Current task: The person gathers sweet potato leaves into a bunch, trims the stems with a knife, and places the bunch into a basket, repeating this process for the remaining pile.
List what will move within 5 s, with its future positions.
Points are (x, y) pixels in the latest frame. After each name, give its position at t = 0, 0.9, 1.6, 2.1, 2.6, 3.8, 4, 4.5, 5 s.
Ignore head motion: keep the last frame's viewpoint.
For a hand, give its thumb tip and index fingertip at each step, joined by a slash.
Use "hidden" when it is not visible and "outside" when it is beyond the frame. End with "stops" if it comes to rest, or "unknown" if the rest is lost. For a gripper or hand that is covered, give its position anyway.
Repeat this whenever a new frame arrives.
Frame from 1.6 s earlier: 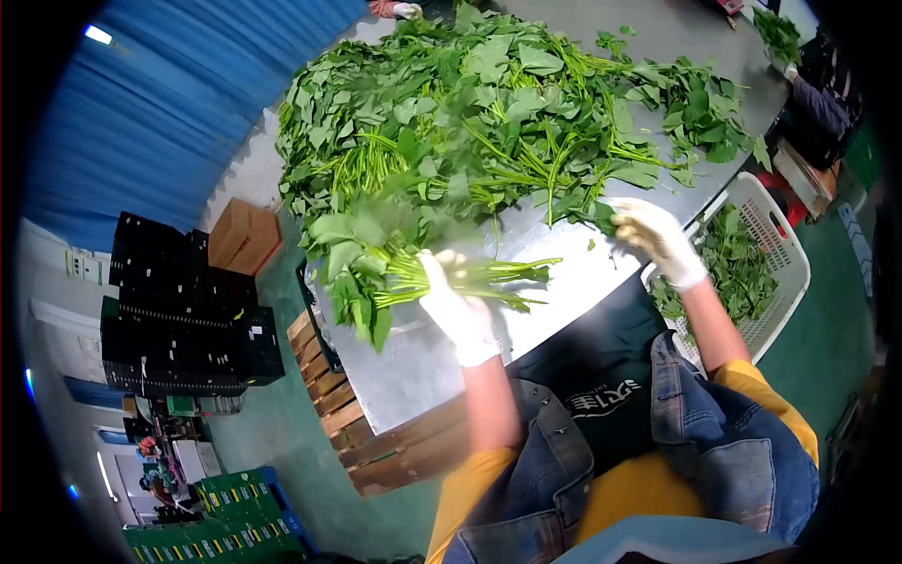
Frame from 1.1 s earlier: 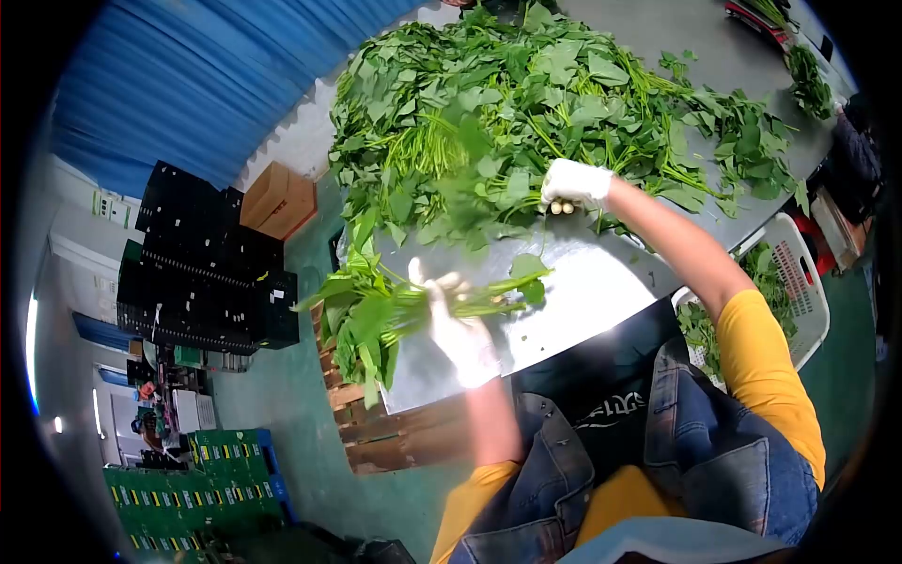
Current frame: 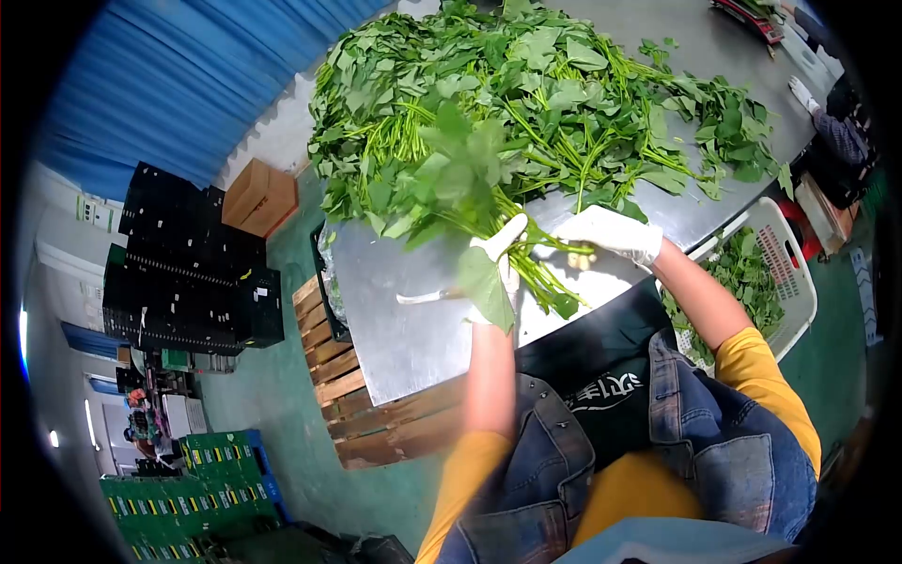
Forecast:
bunch of sweet potato leaves: (476, 214) (552, 196) (556, 201) (502, 205) (540, 199) (498, 210) (509, 206) (524, 207) (535, 208)
leafy sweet potato sprig: hidden hidden hidden hidden hidden (577, 151) (565, 152) (562, 171) (557, 187)
left hand: (519, 220)/(507, 210) (600, 221)/(592, 219) (600, 217)/(594, 217) (546, 206)/(539, 206) (589, 223)/(586, 218) (540, 209)/(537, 200) (558, 210)/(550, 200) (574, 219)/(564, 215) (570, 228)/(567, 220)
right hand: (562, 243)/(548, 242) (603, 240)/(599, 231) (614, 237)/(613, 239) (746, 221)/(711, 192) (706, 238)/(700, 235) (583, 218)/(586, 221) (582, 235)/(587, 229) (595, 238)/(590, 232) (657, 225)/(640, 216)

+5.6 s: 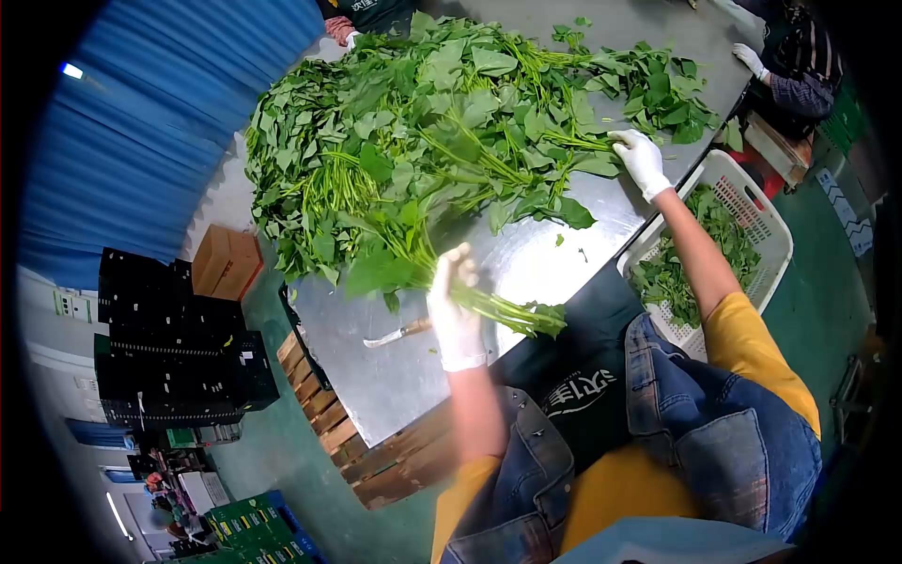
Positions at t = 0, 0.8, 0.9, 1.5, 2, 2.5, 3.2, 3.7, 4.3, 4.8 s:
bunch of sweet potato leaves: (426, 274) (420, 283) (417, 286) (417, 291) (401, 266) (424, 238) (433, 230) (375, 265) (374, 292) (405, 247)
leafy sweet potato sprig: hidden hidden hidden (494, 87) (440, 164) (439, 205) hidden hidden hidden hidden
leafy sweet potato sprig: hidden hidden hidden hidden hidden hidden hidden hidden (470, 152) (448, 159)
left hand: (442, 256)/(453, 248) (445, 260)/(453, 256) (445, 262)/(453, 258) (447, 267)/(451, 259) (441, 241)/(441, 231) (472, 227)/(464, 215) (485, 228)/(475, 225) (395, 249)/(403, 244) (392, 283)/(399, 269) (441, 233)/(436, 220)
right hand: (615, 142)/(613, 130) (620, 152)/(595, 142) (544, 161)/(535, 153) (511, 180)/(501, 178) (519, 230)/(515, 218) (526, 250)/(519, 237) (516, 211)/(504, 204) (689, 231)/(686, 210) (503, 180)/(510, 172) (498, 211)/(495, 201)

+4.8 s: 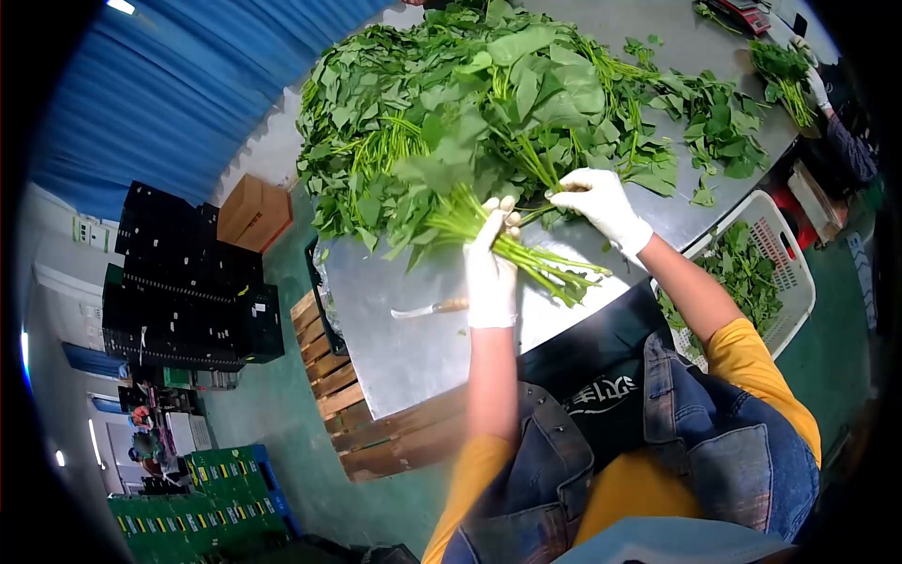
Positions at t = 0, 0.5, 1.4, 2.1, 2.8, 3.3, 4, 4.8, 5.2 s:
bunch of sweet potato leaves: (459, 223) (490, 216) (489, 222) (442, 241) (403, 285) (417, 283) (436, 285) (392, 298) (374, 315)
leafy sweet potato sprig: (519, 144) (511, 188) (507, 202) hidden hidden hidden hidden hidden hidden
loose leafy scraps: hidden hidden hidden hidden (536, 167) (734, 266) hidden hidden hidden
loose leaves and stems: hidden hidden hidden hidden hidden (626, 213) (640, 200) (705, 289) hidden
left hand: (499, 215)/(495, 201) (543, 209)/(532, 204) (532, 235)/(530, 226) (470, 231)/(470, 230) (420, 275)/(422, 265) (426, 271)/(429, 254) (453, 271)/(457, 261) (402, 280)/(406, 269) (386, 302)/(385, 291)
right hand: (561, 204)/(559, 194) (585, 238)/(578, 227) (651, 204)/(641, 189) (765, 206)/(748, 183) (552, 182)/(563, 174) (767, 266)/(778, 262) (651, 207)/(648, 190) (739, 285)/(735, 272) (718, 217)/(711, 205)

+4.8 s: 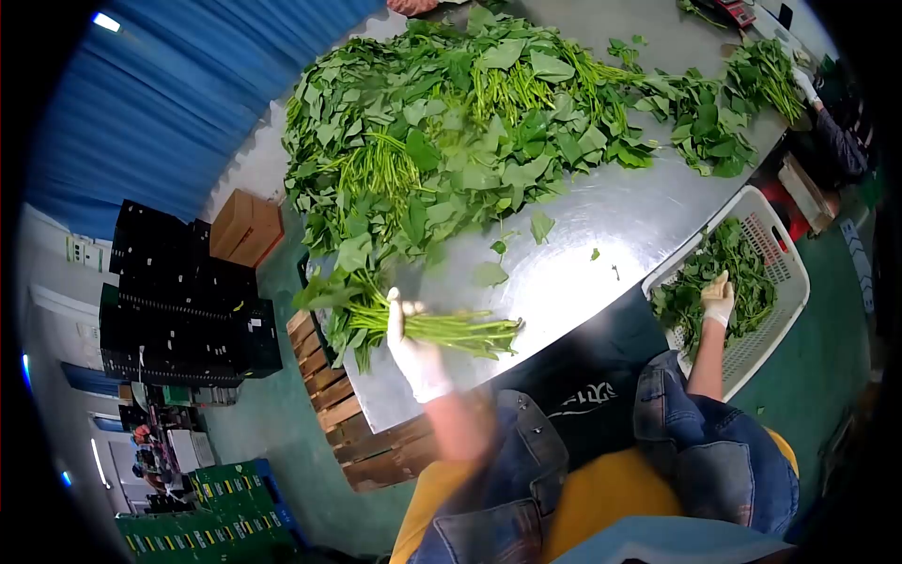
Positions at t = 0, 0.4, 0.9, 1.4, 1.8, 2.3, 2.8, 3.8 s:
bunch of sweet potato leaves: (383, 319) (367, 336) (361, 357) (363, 352) (352, 361) (379, 351) (390, 329) (411, 310)
large handful of sweet potato greens: hidden hidden (477, 84) (489, 89) (482, 83) (446, 105) (527, 188) (527, 188)
left hand: (392, 301)/(395, 290) (378, 322)/(376, 311) (374, 348)/(372, 336) (376, 342)/(373, 332) (366, 350)/(362, 338) (391, 340)/(388, 327) (413, 314)/(412, 305) (435, 296)/(433, 282)
right hand: (731, 282)/(727, 270) (707, 221)/(700, 209) (469, 96)/(488, 46) (496, 95)/(519, 53) (506, 80)/(514, 51) (546, 114)/(527, 52) (602, 195)/(603, 159) (585, 155)/(574, 155)

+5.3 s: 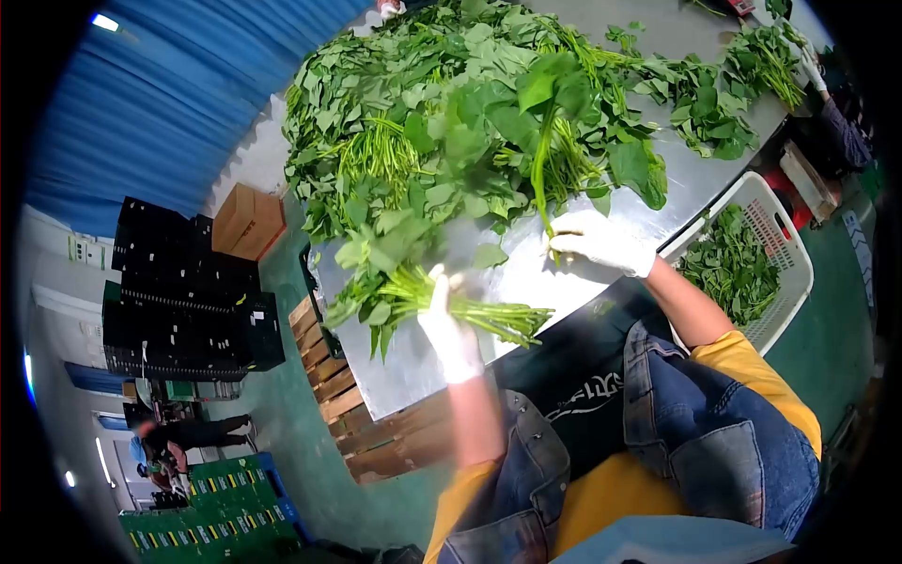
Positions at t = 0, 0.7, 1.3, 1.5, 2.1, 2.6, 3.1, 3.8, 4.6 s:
bunch of sweet potato leaves: (416, 292) (444, 256) (434, 258) (455, 239) (470, 252) (474, 246) (462, 259) (452, 272) (455, 247)
leafy sweet potato sprig: (544, 141) (454, 221) (419, 226) hidden hidden hidden hidden hidden hidden
leafy sweet potato sprig: hidden hidden hidden hidden (479, 172) (514, 167) hidden hidden hidden
leafy sweet potato sprig: hidden hidden hidden hidden hidden hidden (561, 140) (573, 82) (480, 223)
left hand: (443, 281)/(440, 270) (486, 252)/(480, 248) (482, 245)/(472, 238) (487, 251)/(479, 239) (501, 249)/(502, 237) (499, 252)/(502, 234) (483, 255)/(486, 242) (480, 257)/(482, 248) (494, 246)/(485, 234)
right hand: (554, 241)/(548, 247) (528, 280)/(538, 279) (702, 175)/(675, 158) (595, 234)/(580, 223) (547, 239)/(547, 237) (595, 227)/(590, 216) (588, 167)/(586, 159) (564, 170)/(576, 166) (545, 265)/(543, 259)

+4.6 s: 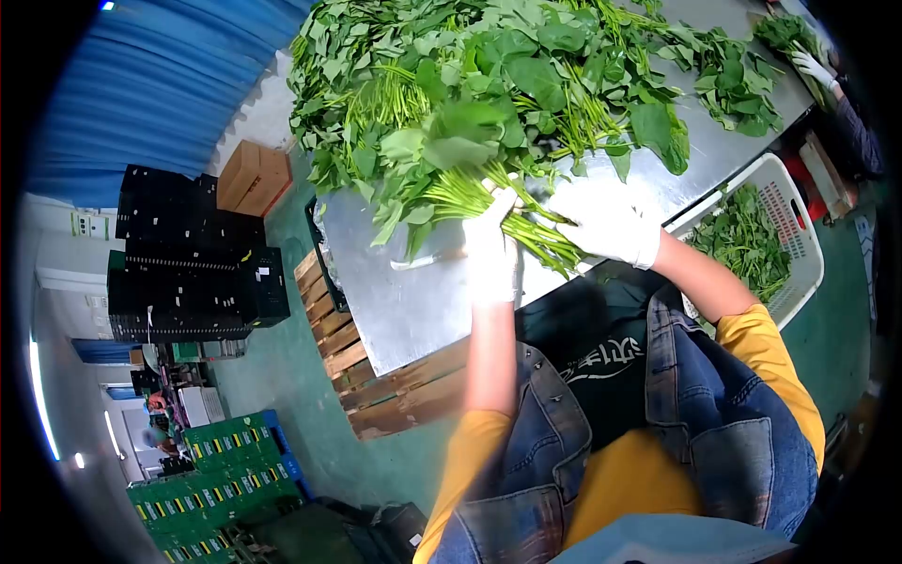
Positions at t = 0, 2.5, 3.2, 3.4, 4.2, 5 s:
bunch of sweet potato leaves: (468, 197) (469, 192) (439, 231) (452, 224) (426, 249) (448, 216)
long sweet potato stalks: hidden hidden (582, 56) (555, 15) outside (473, 109)
left hand: (509, 198)/(500, 185) (503, 189)/(508, 182) (460, 218)/(462, 213) (475, 210)/(479, 206) (450, 231)/(449, 222) (470, 201)/(466, 191)
right hand: (564, 220)/(561, 214) (692, 158)/(680, 146) (625, 79)/(629, 75) (633, 62)/(631, 62) (637, 21)/(632, 16) (560, 202)/(554, 213)

